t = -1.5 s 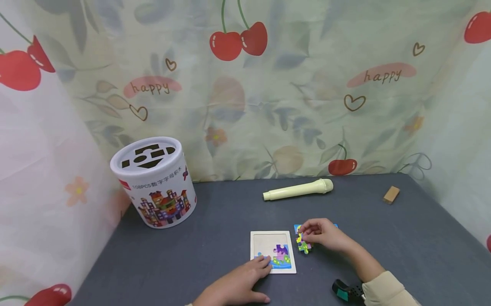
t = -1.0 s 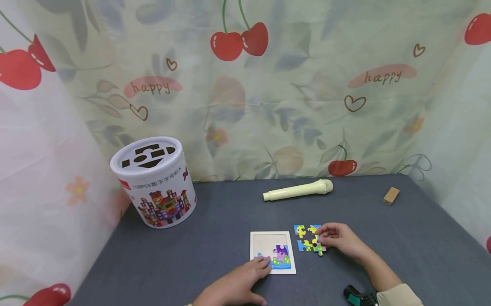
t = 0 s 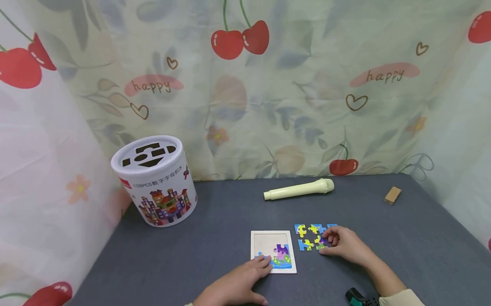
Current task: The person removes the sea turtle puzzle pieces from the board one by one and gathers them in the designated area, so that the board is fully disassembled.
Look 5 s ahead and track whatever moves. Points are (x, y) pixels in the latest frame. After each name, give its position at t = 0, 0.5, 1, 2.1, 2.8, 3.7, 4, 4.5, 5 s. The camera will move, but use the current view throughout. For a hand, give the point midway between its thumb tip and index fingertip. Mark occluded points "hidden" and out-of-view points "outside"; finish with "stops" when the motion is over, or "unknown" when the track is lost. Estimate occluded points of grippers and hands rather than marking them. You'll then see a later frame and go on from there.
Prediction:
purple and blue puzzle piece: (282, 249) (282, 249) (282, 249) (281, 249) (281, 248) (282, 247) (289, 244) (309, 242) (327, 241)
right hand: (317, 241) (318, 242) (318, 242) (281, 243) (281, 243) (281, 240) (288, 236) (305, 234) (324, 234)

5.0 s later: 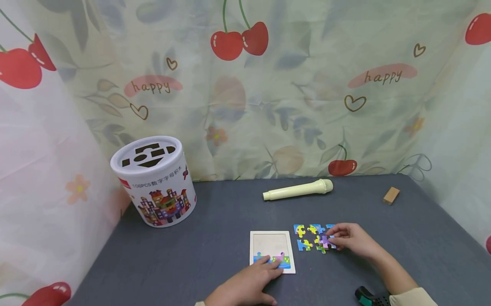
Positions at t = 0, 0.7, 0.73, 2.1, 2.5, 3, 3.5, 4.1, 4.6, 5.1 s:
purple and blue puzzle piece: (326, 241) (338, 245) stops
right hand: (323, 234) (334, 235) (334, 235) (337, 241) (337, 238) (319, 231) (288, 233) (261, 247) (258, 254) (258, 254)

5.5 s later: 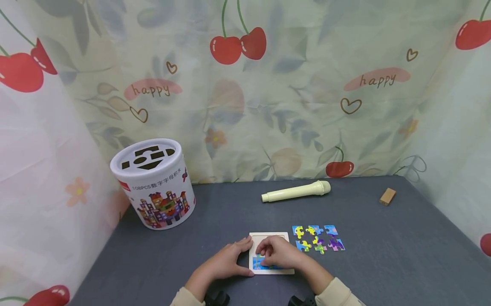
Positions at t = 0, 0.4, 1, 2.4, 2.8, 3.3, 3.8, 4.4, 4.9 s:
blue corner puzzle piece: (259, 262) (259, 261) (259, 261) (297, 259) (305, 263) stops
right hand: (258, 255) (259, 255) (257, 253) (292, 249) (300, 252) (303, 254) (307, 262) (306, 260) (300, 257)

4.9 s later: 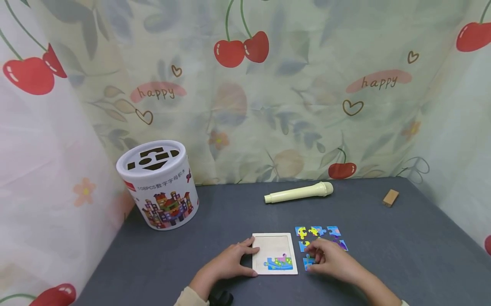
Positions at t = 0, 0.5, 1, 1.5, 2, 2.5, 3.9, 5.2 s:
blue puzzle piece with green spotted flipper: (274, 263) (274, 263) (273, 263) (274, 264) (274, 264) (274, 264) (274, 262) (297, 259)
right hand: (303, 257) (283, 255) (274, 260) (274, 260) (275, 260) (276, 260) (273, 255) (296, 250)

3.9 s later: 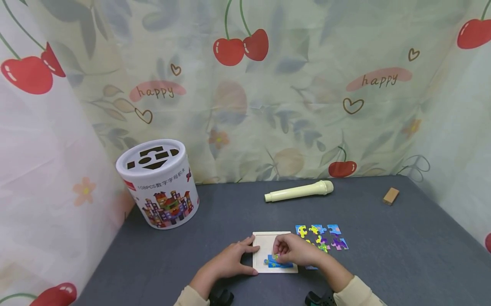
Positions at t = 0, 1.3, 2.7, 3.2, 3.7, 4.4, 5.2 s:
blue puzzle piece with green spotted flipper: (275, 261) (298, 258) (328, 262) stops
right hand: (274, 253) (296, 249) (326, 252) (328, 258) (328, 259) (318, 250) (287, 251)

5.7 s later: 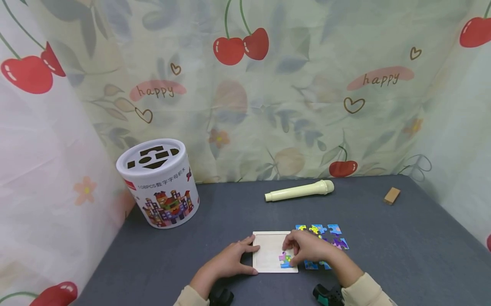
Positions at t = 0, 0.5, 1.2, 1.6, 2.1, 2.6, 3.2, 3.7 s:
pink, green and blue corner puzzle piece: (286, 260) (287, 260) (286, 259) (298, 258) (314, 256) (337, 257) (348, 259) (350, 260)
right hand: (285, 254) (285, 254) (284, 249) (295, 247) (312, 245) (331, 245) (342, 246) (344, 249)

